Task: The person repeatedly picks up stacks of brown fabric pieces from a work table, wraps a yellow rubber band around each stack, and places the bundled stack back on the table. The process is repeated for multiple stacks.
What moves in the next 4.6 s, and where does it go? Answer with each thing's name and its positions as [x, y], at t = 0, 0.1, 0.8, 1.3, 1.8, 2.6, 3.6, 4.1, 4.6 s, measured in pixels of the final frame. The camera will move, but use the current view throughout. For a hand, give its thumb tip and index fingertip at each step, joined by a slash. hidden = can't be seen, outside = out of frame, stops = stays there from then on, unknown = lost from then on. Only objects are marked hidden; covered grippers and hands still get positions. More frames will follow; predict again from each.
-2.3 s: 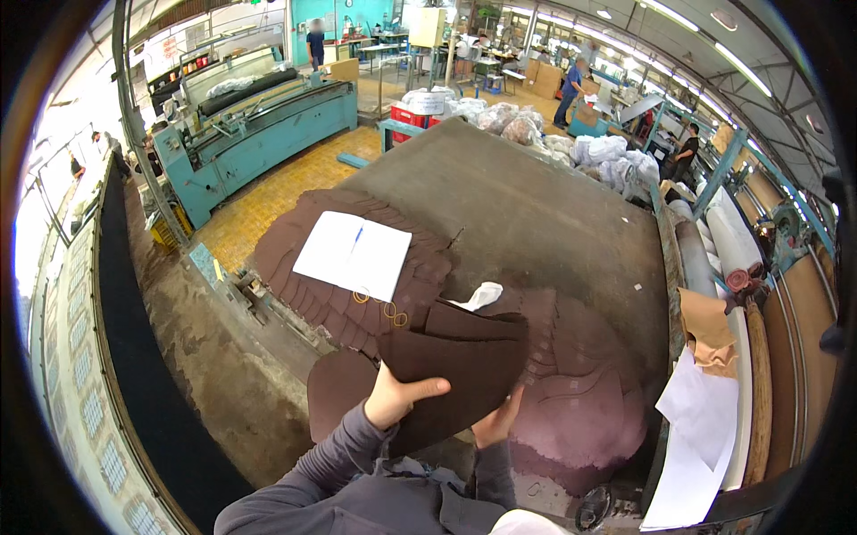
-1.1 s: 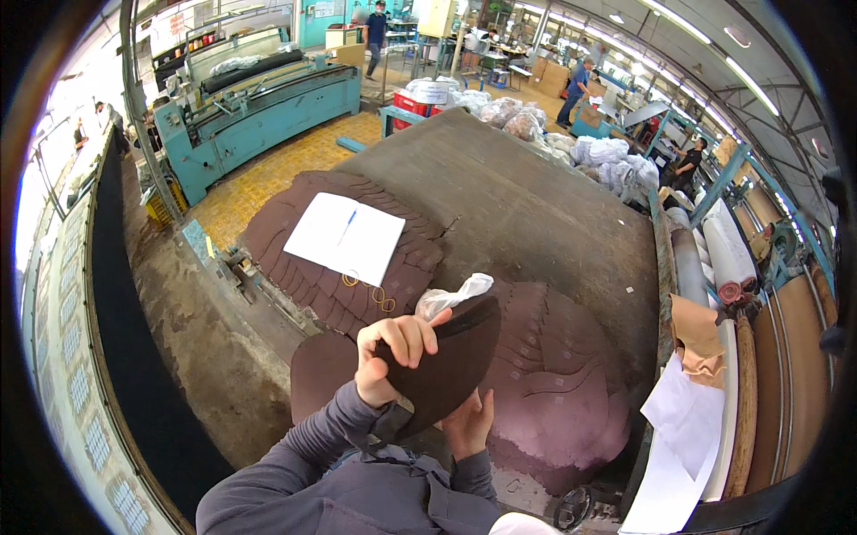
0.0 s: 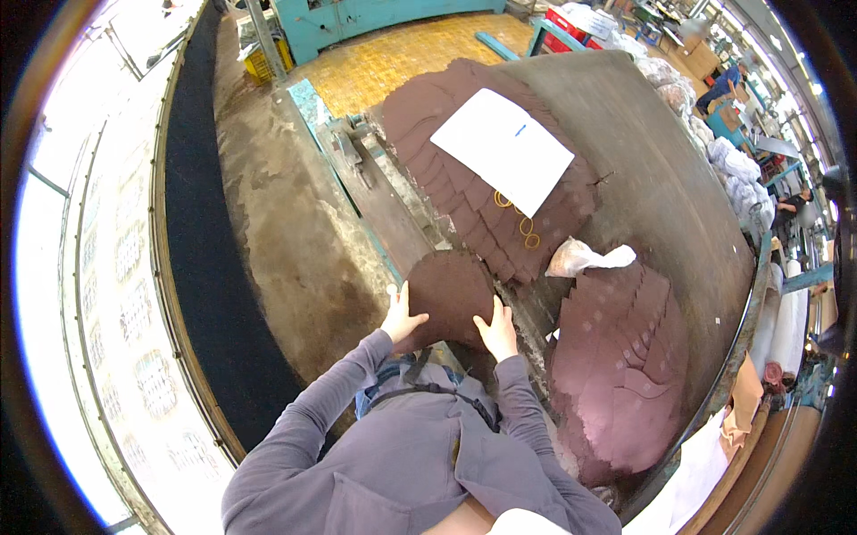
thick stack of brown fabric pieces: [450, 297] [451, 299] [448, 301] [454, 302] [454, 302] [454, 302] [454, 302] [442, 316] [443, 317]
yellow rubber band: [530, 239] [530, 239] [530, 239] [525, 231] [533, 237] [466, 319] [458, 311] stops
left hand: [427, 317]/[404, 280] [424, 308]/[407, 282] [403, 272]/[420, 283] [452, 313]/[463, 289] [457, 310]/[466, 286] [452, 251]/[445, 278] [457, 261]/[444, 238] [468, 265]/[453, 278] [465, 266]/[461, 277]
right hand: [478, 315]/[498, 296] [488, 310]/[501, 304] [468, 283]/[485, 295] [523, 236]/[526, 248] [529, 239]/[529, 247] [464, 372]/[464, 358] [505, 355]/[495, 351] [506, 368]/[489, 360] [508, 364]/[498, 351]

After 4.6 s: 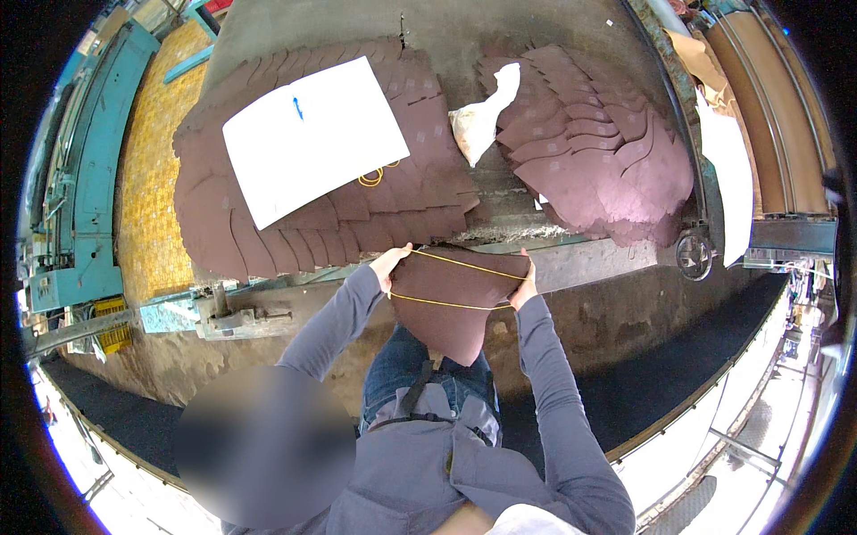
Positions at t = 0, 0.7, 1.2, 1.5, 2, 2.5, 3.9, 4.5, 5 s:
thick stack of brown fabric pieces: [455, 297] [448, 303] [443, 307] [440, 302] [437, 301] [427, 311] [415, 304] [418, 302] [411, 299]
yellow rubber band: [458, 284] [454, 303] [429, 327] [422, 325] [420, 326] [416, 335] [409, 310] [412, 298] [406, 302]
left hand: [414, 248]/[422, 256] [414, 252]/[422, 262] [409, 250]/[423, 264] [409, 249]/[420, 272] [404, 251]/[414, 270] [370, 285]/[375, 297] [350, 307]/[351, 300] [355, 279]/[366, 278] [353, 297]/[348, 303]
right hand: [530, 254]/[509, 252] [509, 258]/[503, 276] [491, 271]/[475, 282] [481, 256]/[467, 267] [484, 262]/[467, 267] [476, 261]/[458, 262] [474, 287]/[472, 279] [479, 278]/[457, 274] [464, 291]/[470, 294]

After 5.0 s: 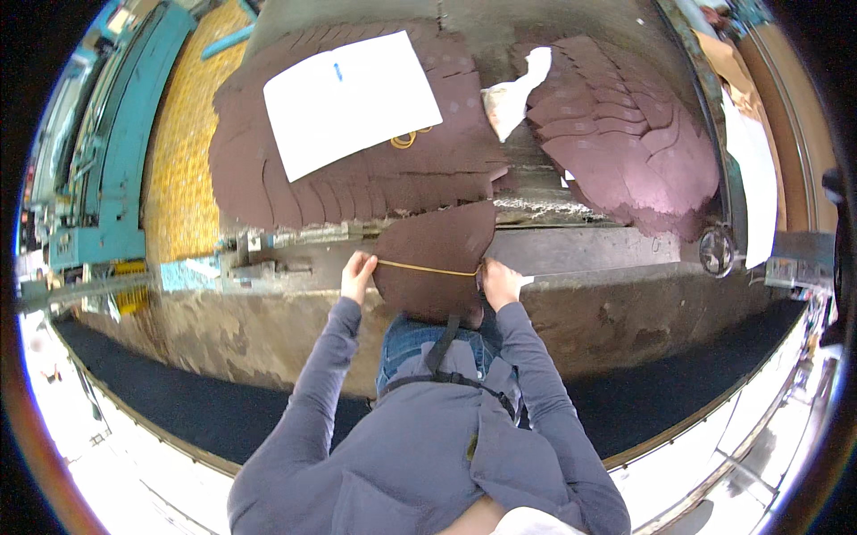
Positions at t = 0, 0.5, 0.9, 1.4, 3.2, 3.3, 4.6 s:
thick stack of brown fabric pieces: [434, 261] [434, 261] [437, 271] [429, 288] [456, 291] [456, 290] [434, 278]
yellow rubber band: [427, 269] [425, 274] [433, 273] [425, 290] [450, 278] [452, 276] [430, 272]
left hand: [375, 259]/[369, 266] [362, 277]/[357, 274] [408, 298]/[431, 288] [381, 312]/[402, 287] [417, 307]/[427, 301] [417, 308]/[427, 301] [386, 301]/[406, 286]
right hand: [486, 262]/[492, 267] [507, 241]/[505, 238] [436, 216]/[437, 205] [447, 249]/[444, 237] [408, 261]/[408, 260] [404, 260]/[407, 259] [427, 224]/[434, 227]

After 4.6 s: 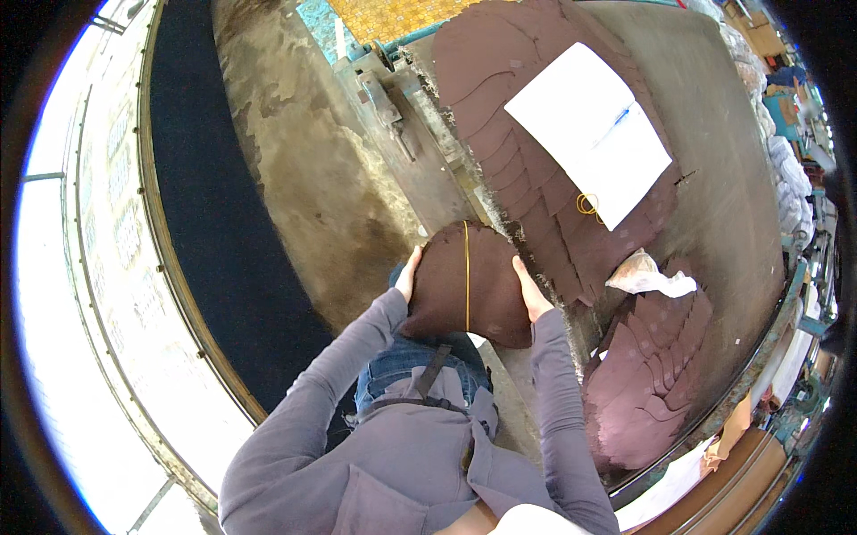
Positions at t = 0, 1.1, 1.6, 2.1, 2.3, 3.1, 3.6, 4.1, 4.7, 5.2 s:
thick stack of brown fabric pieces: [466, 285] [467, 280] [467, 281] [476, 283] [477, 283] [444, 223] [463, 228] [462, 240] stops
yellow rubber band: [467, 277] [469, 277] [479, 281] [483, 275] [486, 274] [442, 206] [456, 242] stops
stack of brown fabric pieces: hidden hidden hidden hidden hidden hidden [664, 398] [664, 398] [646, 419] [647, 398]
left hand: [417, 248]/[438, 257] [425, 253]/[442, 256] [422, 252]/[443, 257] [421, 252]/[448, 262] [419, 254]/[442, 258] [395, 209]/[411, 213] [445, 208]/[458, 179] [453, 197]/[464, 168] [646, 394]/[656, 380] [669, 387]/[677, 376]
right hand: [516, 258]/[508, 259] [474, 265]/[470, 270] [488, 271]/[484, 262] [538, 287]/[527, 290] [538, 282]/[525, 289] [448, 231]/[473, 200] [470, 273]/[482, 258] [543, 403]/[549, 400] [629, 441]/[624, 448] [620, 428]/[617, 429]

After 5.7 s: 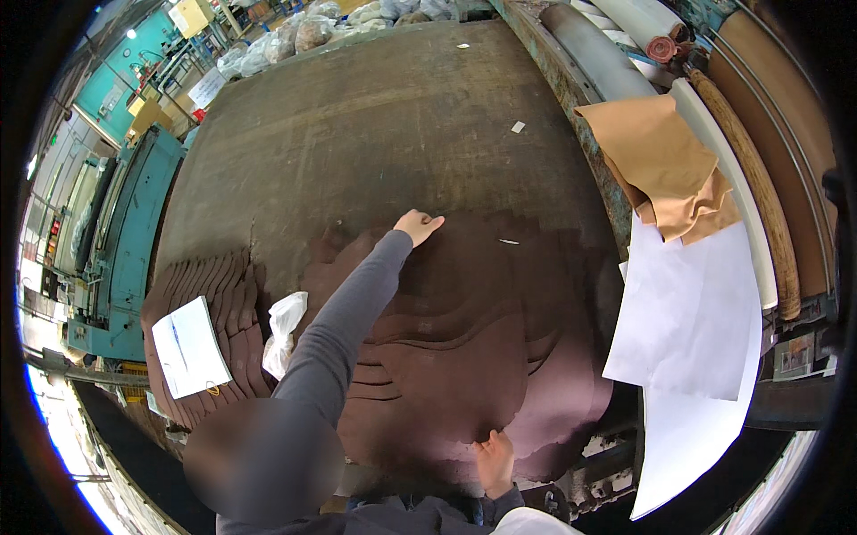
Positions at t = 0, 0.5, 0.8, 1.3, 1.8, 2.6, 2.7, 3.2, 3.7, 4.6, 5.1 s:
stack of brown fabric pieces: [449, 341] [434, 338] [425, 427] [326, 496] [271, 471] [330, 478] [324, 479] [319, 490] [302, 477] [287, 475] [287, 475]
left hand: [446, 220]/[430, 221] [423, 361]/[396, 319] [382, 447]/[382, 436] [298, 512]/[280, 469] [221, 504]/[222, 462] [329, 483]/[309, 466] [332, 488]/[310, 468] [322, 477]/[307, 464] [311, 484]/[306, 473] [308, 422]/[306, 416] [409, 231]/[397, 216]
right hand: [492, 433]/[497, 433] [458, 410]/[476, 387] [454, 408]/[473, 387] [493, 486]/[444, 452] [343, 516]/[354, 442] [360, 471]/[368, 457] [359, 470]/[367, 456] [357, 480]/[352, 467] [348, 481]/[353, 466] [468, 441]/[488, 432] [449, 456]/[457, 450]

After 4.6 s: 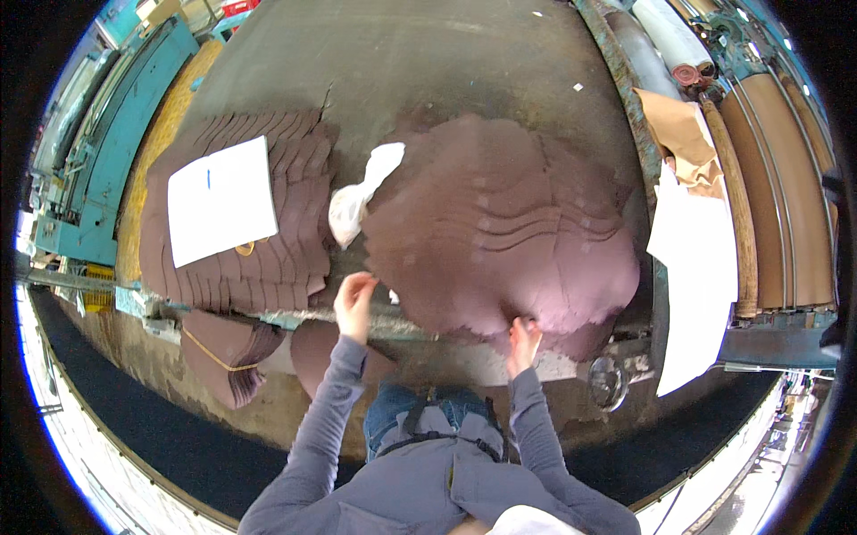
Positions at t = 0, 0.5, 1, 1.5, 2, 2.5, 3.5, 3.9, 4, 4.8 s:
stack of brown fabric pieces: [462, 241] [473, 229] [484, 214] [475, 301] [454, 315] [445, 292] [334, 373] [335, 361] [349, 365] [349, 365]
left hand: [370, 285]/[369, 277] [489, 129]/[474, 117] [494, 203]/[485, 161] [472, 299]/[444, 249] [393, 313]/[393, 274] [341, 351]/[344, 281] [322, 390]/[305, 374] [305, 370]/[289, 359] [308, 354]/[294, 343] [447, 139]/[428, 136]
right hand: [516, 320]/[526, 319] [499, 335]/[502, 331] [495, 291]/[492, 274] [546, 281]/[528, 253] [523, 350]/[524, 303] [552, 329]/[521, 266] [366, 367]/[360, 337] [407, 339]/[409, 324] [451, 326]/[459, 314] [460, 331]/[466, 334]

